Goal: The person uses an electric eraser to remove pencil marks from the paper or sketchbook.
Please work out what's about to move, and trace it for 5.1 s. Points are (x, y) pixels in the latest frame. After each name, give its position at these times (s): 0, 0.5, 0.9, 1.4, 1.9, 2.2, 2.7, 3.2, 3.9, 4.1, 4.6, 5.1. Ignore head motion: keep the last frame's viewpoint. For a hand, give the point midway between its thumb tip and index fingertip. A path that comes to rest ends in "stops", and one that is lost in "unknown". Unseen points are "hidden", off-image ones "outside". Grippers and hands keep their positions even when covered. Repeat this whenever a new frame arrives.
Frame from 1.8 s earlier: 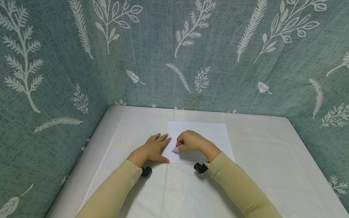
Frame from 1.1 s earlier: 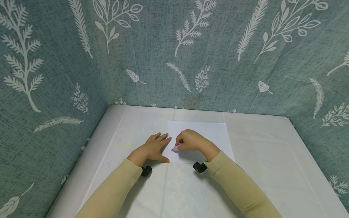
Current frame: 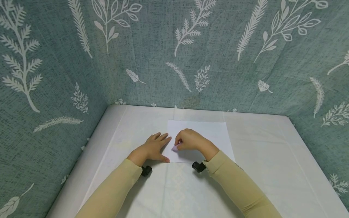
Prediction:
light purple electric eraser: (177, 147) (177, 147) (178, 146) (179, 146) (179, 147) (180, 147) (181, 147) (185, 146) (219, 148) (229, 151) (245, 151) (247, 151)
right hand: (173, 147) (173, 147) (174, 146) (175, 146) (175, 147) (176, 147) (177, 147) (181, 146) (211, 147) (221, 150) (238, 149) (240, 149)

